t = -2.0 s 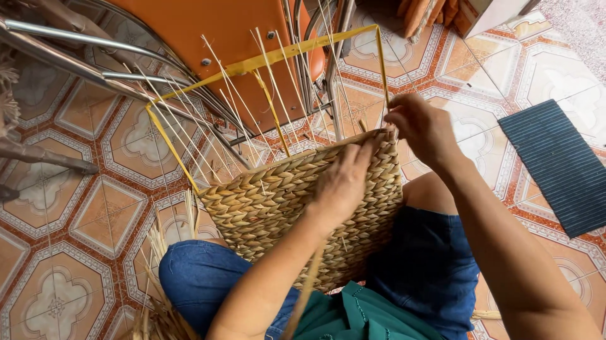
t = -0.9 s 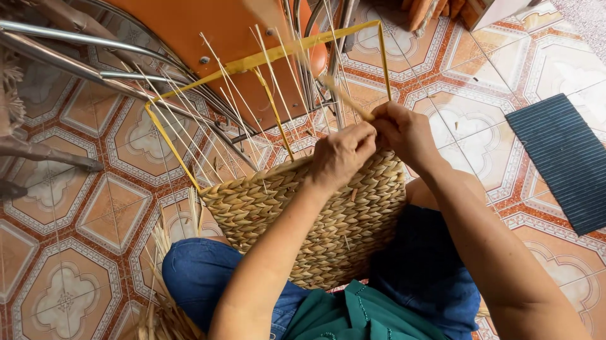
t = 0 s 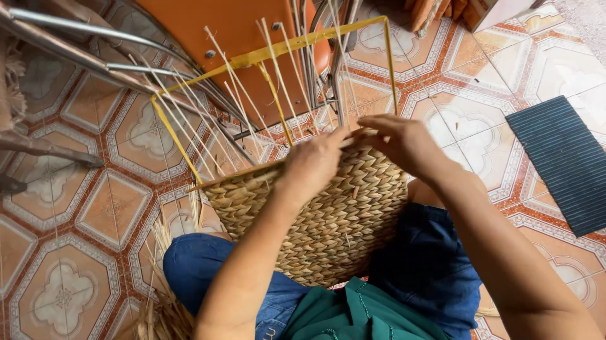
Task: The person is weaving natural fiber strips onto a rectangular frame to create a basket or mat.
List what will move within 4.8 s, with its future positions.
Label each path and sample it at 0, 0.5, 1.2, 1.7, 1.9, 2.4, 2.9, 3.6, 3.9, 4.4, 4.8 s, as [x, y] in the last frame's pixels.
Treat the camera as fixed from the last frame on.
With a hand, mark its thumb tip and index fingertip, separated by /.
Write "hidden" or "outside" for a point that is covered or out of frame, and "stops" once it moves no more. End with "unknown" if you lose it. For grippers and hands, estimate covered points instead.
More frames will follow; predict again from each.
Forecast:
woven fiber panel on yellow frame: [312, 200] [318, 189] [313, 208] [312, 189] [329, 190] [317, 204] [287, 190] [314, 194] [312, 195] [311, 189] [324, 186]
dried fiber strip: [265, 169] [266, 168] [261, 166] [250, 160] [253, 74] [239, 118] [262, 172] [253, 174] [254, 196] [318, 160] [255, 173]
dried fiber strip: [348, 144] [347, 80] [262, 197] [246, 170] [250, 179] [260, 201] [269, 221] [287, 90] [334, 103] [317, 145] [249, 211]
left hand: [335, 152]/[346, 136] [359, 125]/[357, 119] [341, 158]/[327, 136] [334, 141]/[331, 128] [344, 137]/[343, 128] [343, 140]/[342, 128] [342, 169]/[332, 138] [336, 138]/[330, 132] [346, 138]/[344, 136] [307, 146]/[301, 150] [314, 160]/[321, 141]
right hand: [368, 138]/[364, 122] [369, 126]/[369, 118] [360, 125]/[363, 122] [354, 137]/[353, 127] [353, 127]/[356, 122] [348, 130]/[348, 128] [347, 126]/[354, 123] [343, 130]/[344, 126] [345, 127]/[346, 127] [335, 133]/[339, 130] [345, 121]/[345, 122]

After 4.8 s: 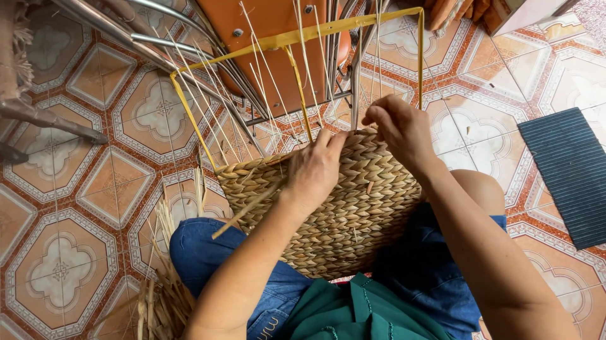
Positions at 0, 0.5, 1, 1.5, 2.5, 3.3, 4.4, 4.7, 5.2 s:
woven fiber panel on yellow frame: [339, 179] [329, 181] [336, 180] [337, 178] [326, 177] [333, 182] [323, 178] stops
dried fiber strip: [270, 161] [272, 73] [284, 144] [264, 166] [258, 173] hidden hidden [309, 149] [267, 168]
dried fiber strip: [260, 198] [290, 200] [325, 202] [321, 194] [339, 89] hidden hidden hidden [298, 169]
left hand: [330, 152]/[340, 133] [333, 138]/[329, 126] [350, 137]/[351, 135] [335, 156]/[321, 136] [331, 128]/[331, 119] [322, 163]/[314, 132] [313, 107]/[299, 90] [297, 130]/[305, 135] [286, 183]/[285, 174]
right hand: [368, 114]/[367, 116] [348, 128]/[350, 122] [346, 128]/[344, 122] [343, 124]/[348, 121] [341, 124]/[342, 122] [333, 126]/[336, 120] [319, 125]/[321, 128] [323, 120]/[322, 120] [337, 133]/[325, 120]

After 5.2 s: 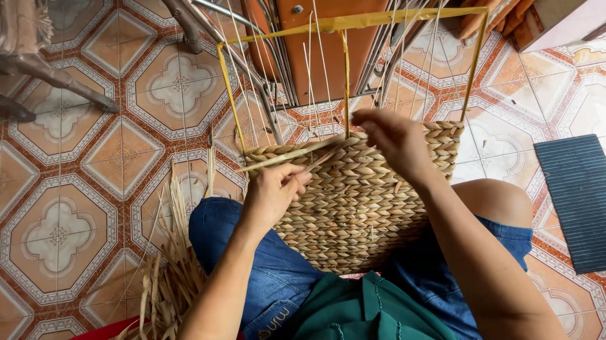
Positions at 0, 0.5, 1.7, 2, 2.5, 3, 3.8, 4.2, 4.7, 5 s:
woven fiber panel on yellow frame: [348, 172] [342, 176] [362, 158] [373, 157] [376, 159] [372, 152] [345, 175] [348, 174] [347, 175] [353, 175]
dried fiber strip: [289, 156] [323, 146] [308, 169] [308, 169] [308, 169] [308, 169] [321, 163] [334, 157] [300, 225] [310, 209]
dried fiber strip: [320, 161] [318, 116] hidden hidden hidden hidden hidden hidden hidden hidden
long dried fiber strip: hidden hidden hidden hidden [187, 285] outside [216, 194] [225, 193] [219, 190] [215, 187]
left hand: [307, 174]/[305, 165] [311, 140]/[318, 130] [174, 179]/[172, 168] [152, 243]/[152, 243] [178, 254]/[175, 256] outside [314, 145]/[320, 131] [336, 142]/[334, 137] [339, 137]/[332, 139] [339, 171]/[330, 133]
right hand: [366, 129]/[356, 115] [338, 132]/[340, 129] [412, 144]/[408, 138] [450, 173]/[438, 173] [447, 178]/[436, 178] [445, 168]/[436, 168] [367, 144]/[365, 130] [351, 142]/[356, 140] [350, 154]/[351, 149] [346, 128]/[347, 125]

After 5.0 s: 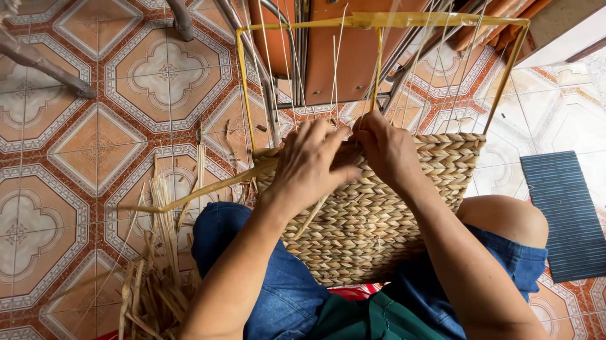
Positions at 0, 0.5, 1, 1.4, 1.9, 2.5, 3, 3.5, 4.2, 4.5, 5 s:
woven fiber panel on yellow frame: [365, 179] [353, 183] [356, 181] [358, 185] [360, 176] [358, 185] [358, 190] [364, 187] [374, 171] [364, 185] [359, 190]
dried fiber strip: [314, 212] [324, 144] [355, 98] [316, 144] [285, 140] hidden hidden hidden [312, 117] [325, 105] [297, 148]
long dried fiber strip: [223, 184] [212, 200] [212, 202] [213, 200] [200, 200] [308, 50] [166, 132] [204, 165] [201, 219] [204, 244] [210, 258]
left hand: [350, 175]/[344, 137] [324, 143]/[320, 133] [344, 139]/[342, 137] [305, 148]/[301, 146] [310, 157]/[315, 138] [323, 139]/[323, 137] [316, 145]/[314, 136] [327, 167]/[307, 153] [310, 139]/[304, 131] [316, 135]/[311, 133] [295, 147]/[287, 145]
right hand: [360, 132]/[362, 129] [345, 147]/[344, 135] [352, 135]/[353, 133] [341, 138]/[340, 136] [352, 133]/[351, 123] [341, 135]/[342, 130] [330, 134]/[326, 132] [332, 133]/[333, 126] [321, 137]/[326, 132] [326, 131]/[326, 129] [310, 139]/[312, 133]

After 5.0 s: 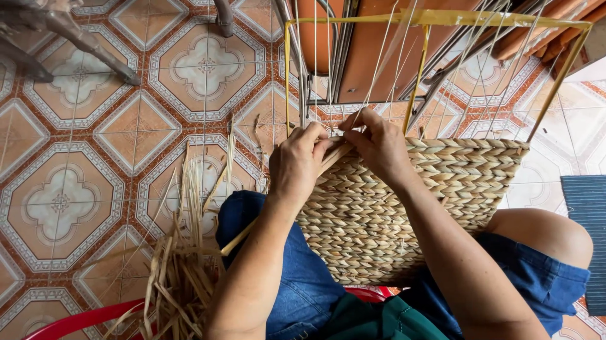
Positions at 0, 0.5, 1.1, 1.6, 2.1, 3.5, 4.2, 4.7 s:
woven fiber panel on yellow frame: [390, 189] [381, 181] [395, 163] [397, 159] [395, 171] [391, 176] [412, 167] [411, 166]
dried fiber strip: [333, 140] [307, 134] [307, 134] [307, 134] [307, 134] hidden hidden hidden
long dried fiber strip: [241, 236] [277, 191] [277, 191] [277, 191] [277, 191] [227, 188] [303, 50] [187, 125]
thin dried fiber strip: hidden hidden [176, 287] [164, 292] [43, 265] [249, 162] [247, 157] hidden
left hand: [329, 141]/[322, 137] [212, 163]/[209, 155] [168, 252]/[163, 255] [120, 258]/[117, 258] [86, 224]/[75, 197] [325, 142]/[332, 133] [330, 116]/[326, 120] [324, 132]/[325, 128]
right hand: [346, 134]/[348, 128] [364, 138]/[361, 112] [443, 170]/[432, 173] [435, 167]/[430, 166] [409, 167]/[400, 158] [360, 110]/[360, 109] [343, 120]/[343, 115] [339, 124]/[332, 123]

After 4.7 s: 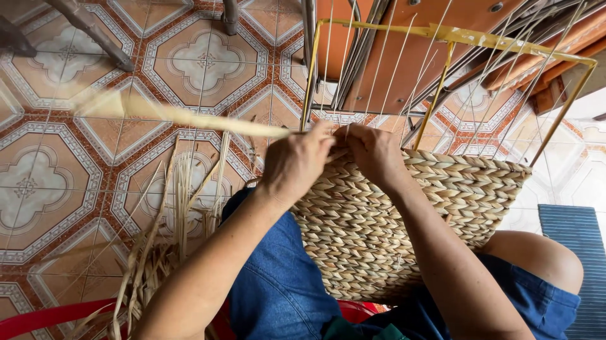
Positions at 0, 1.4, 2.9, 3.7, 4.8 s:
long dried fiber strip: [199, 120] [235, 128] [303, 133] [222, 125] [166, 153]
thin dried fiber strip: hidden [245, 127] [184, 121] [300, 156] [280, 64]
left hand: [336, 141]/[337, 137] [340, 106]/[338, 114] [315, 141]/[306, 130] [291, 138]/[282, 126] [293, 114]/[284, 117]
right hand: [348, 135]/[341, 133] [345, 134]/[349, 131] [318, 139]/[321, 133] [319, 130]/[314, 130] [310, 125]/[312, 115]

